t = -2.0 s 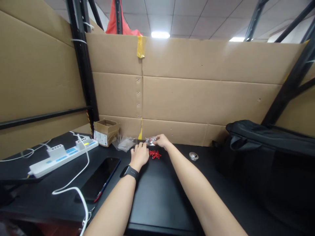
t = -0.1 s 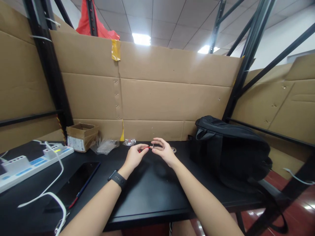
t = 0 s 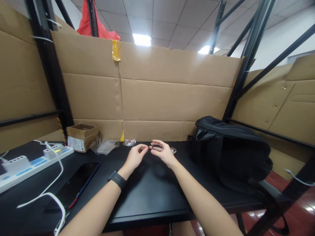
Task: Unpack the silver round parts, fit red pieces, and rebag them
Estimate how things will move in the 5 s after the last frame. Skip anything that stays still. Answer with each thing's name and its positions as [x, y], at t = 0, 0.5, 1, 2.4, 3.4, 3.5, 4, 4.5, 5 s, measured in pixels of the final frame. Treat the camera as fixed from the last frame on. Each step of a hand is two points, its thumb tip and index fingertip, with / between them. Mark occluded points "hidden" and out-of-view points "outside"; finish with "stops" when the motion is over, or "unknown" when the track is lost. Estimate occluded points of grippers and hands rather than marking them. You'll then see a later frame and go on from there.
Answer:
silver round disc: [152, 147] [149, 149] [149, 150] [148, 147] [149, 147] [148, 148] [149, 155] [151, 158] [157, 158]
small red piece: [149, 147] [148, 149] [148, 149] [147, 148] [150, 147] [150, 147] [151, 153] [152, 155] [157, 155]
left hand: [148, 148]/[148, 148] [150, 150]/[149, 149] [149, 148]/[149, 149] [149, 147]/[151, 146] [150, 148]/[150, 150] [150, 149]/[151, 151] [151, 157]/[151, 152] [154, 161]/[153, 156] [132, 153]/[135, 150]
right hand: [152, 152]/[153, 142] [148, 155]/[149, 145] [148, 155]/[149, 145] [149, 151]/[149, 145] [151, 151]/[151, 149] [151, 150]/[151, 150] [152, 156]/[152, 156] [154, 153]/[154, 154] [158, 154]/[157, 152]

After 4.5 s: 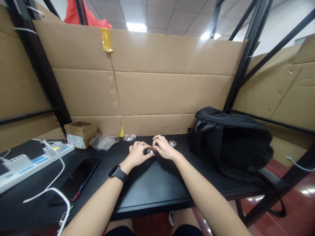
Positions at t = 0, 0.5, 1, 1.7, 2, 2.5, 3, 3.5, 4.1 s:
silver round disc: [151, 151] [156, 152] [159, 150] stops
small red piece: [152, 149] [157, 148] [159, 147] [159, 146] [159, 146] [159, 146] hidden hidden hidden
silver round disc: [172, 143] [172, 143] [172, 143] [172, 142] [172, 142] [168, 140] [148, 143] stops
left hand: [154, 154]/[153, 150] [132, 148]/[135, 145] [129, 147]/[129, 145] [141, 149]/[142, 150] [142, 145]/[143, 145] [146, 145]/[145, 142] [147, 145]/[147, 144] stops
right hand: [154, 147]/[154, 147] [158, 147]/[157, 146] [162, 148]/[159, 144] [171, 144]/[169, 139] [171, 146]/[169, 142] [169, 144]/[166, 138] [149, 149]/[149, 138] [148, 150]/[149, 140] [148, 146]/[151, 141]

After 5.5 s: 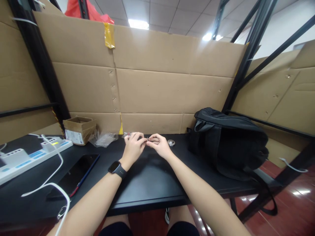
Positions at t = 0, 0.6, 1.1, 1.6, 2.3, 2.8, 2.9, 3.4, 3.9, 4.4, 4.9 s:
silver round disc: [158, 149] [158, 149] [157, 149] [157, 149] [152, 143] [146, 140] [147, 140] [146, 141] [155, 138] [155, 138] [163, 132]
small red piece: hidden hidden hidden [158, 145] [154, 142] [148, 139] [149, 139] [149, 141] [158, 138] [159, 138] [166, 133]
silver round disc: [148, 140] [147, 142] [152, 148] [149, 148] [145, 140] [145, 140] [145, 140] [146, 141] [154, 138] [154, 138] [162, 132]
small red piece: [147, 140] [149, 142] [151, 145] [146, 146] [142, 139] [143, 139] [143, 139] [144, 141] [152, 138] [152, 138] [160, 133]
small clear plastic bag: hidden hidden hidden hidden hidden hidden hidden hidden hidden [109, 137] [148, 140]
left hand: [146, 143]/[148, 142] [147, 143]/[148, 144] [152, 148]/[151, 147] [148, 146]/[147, 149] [143, 139]/[143, 140] [146, 139]/[146, 140] [147, 139]/[147, 140] [146, 141]/[147, 142] [118, 147]/[116, 147] [108, 141]/[111, 139] [144, 144]/[147, 144]
right hand: [147, 144]/[150, 140] [150, 141]/[150, 142] [152, 143]/[152, 144] [159, 148]/[159, 146] [154, 143]/[154, 143] [150, 140]/[150, 140] [149, 141]/[149, 141] [145, 146]/[146, 137] [153, 140]/[155, 135] [153, 141]/[155, 135] [161, 136]/[163, 130]

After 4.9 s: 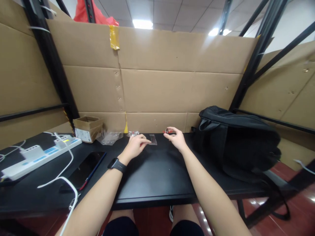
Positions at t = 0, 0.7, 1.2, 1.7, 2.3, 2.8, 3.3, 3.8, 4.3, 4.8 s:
silver round disc: [167, 131] [165, 135] [170, 147] [165, 148] [163, 148] [160, 149] [157, 144] [160, 143] [159, 144] [157, 147]
small red piece: [170, 132] [168, 133] [171, 145] hidden hidden hidden hidden hidden hidden hidden
silver round disc: [166, 131] [164, 135] [169, 147] [165, 149] [162, 149] [160, 149] hidden hidden hidden hidden
small clear plastic bag: [152, 139] [165, 146] [160, 147] [158, 146] [157, 146] [159, 147] [160, 149] [161, 148] [159, 144] [157, 145]
left hand: [148, 142]/[151, 143] [165, 158]/[167, 151] [163, 158]/[166, 151] [164, 161]/[166, 154] [163, 162]/[167, 155] [161, 161]/[165, 156] [160, 165]/[164, 157] [151, 152]/[157, 146] [154, 147]/[154, 149] [152, 146]/[150, 151]
right hand: [164, 134]/[167, 129] [164, 139]/[165, 131] [170, 153]/[168, 147] [168, 152]/[163, 148] [166, 152]/[164, 145] [163, 153]/[161, 143] [160, 146]/[160, 143] [167, 145]/[162, 139] [164, 146]/[164, 145] [164, 147]/[164, 150]

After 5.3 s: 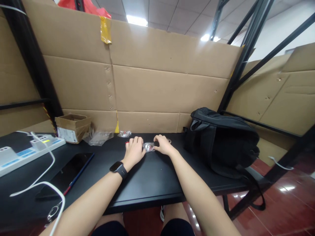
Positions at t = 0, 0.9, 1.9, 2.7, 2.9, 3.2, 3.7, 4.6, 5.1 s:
silver round disc: [149, 147] [149, 145] [141, 136] [136, 134] stops
small clear plastic bag: [149, 147] [149, 146] [141, 136] [137, 134] stops
silver round disc: hidden [168, 141] [168, 141] [167, 141] [167, 140] [167, 141] [159, 137] [145, 138] [144, 139]
small red piece: hidden hidden hidden hidden hidden [136, 145] [142, 140] stops
left hand: [144, 148]/[144, 144] [145, 146]/[146, 144] [119, 140]/[122, 139] [137, 149]/[135, 148] [136, 147]/[134, 148] [135, 145]/[134, 148] [140, 141]/[141, 138] [142, 140]/[143, 140] [142, 140]/[143, 141]
right hand: [154, 148]/[153, 142] [152, 146]/[151, 143] [145, 138]/[142, 136] [164, 144]/[162, 135] [168, 145]/[166, 137] [167, 145]/[165, 138] [159, 141]/[158, 133] [146, 145]/[145, 133] [145, 145]/[145, 135]

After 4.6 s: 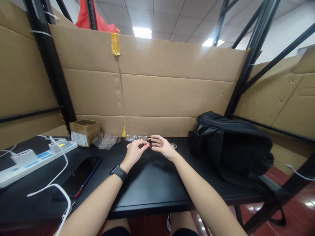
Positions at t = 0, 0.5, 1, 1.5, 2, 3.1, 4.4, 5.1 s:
silver round disc: [151, 143] [150, 144] [148, 143] [148, 145] [149, 149] [161, 149] stops
small red piece: [149, 144] [149, 144] [147, 143] [149, 144] [151, 147] [163, 148] stops
small clear plastic bag: hidden hidden hidden hidden hidden [110, 141] [154, 152] [157, 153]
left hand: [148, 145]/[149, 145] [148, 144]/[149, 145] [146, 144]/[147, 144] [149, 145]/[149, 149] [146, 141]/[148, 139] [122, 147]/[117, 149] [148, 152]/[150, 156] [160, 163]/[162, 161]
right hand: [152, 150]/[151, 138] [151, 150]/[151, 139] [148, 149]/[150, 146] [151, 145]/[150, 144] [153, 145]/[152, 147] [164, 145]/[163, 147] [162, 150]/[162, 148] [163, 149]/[163, 149]

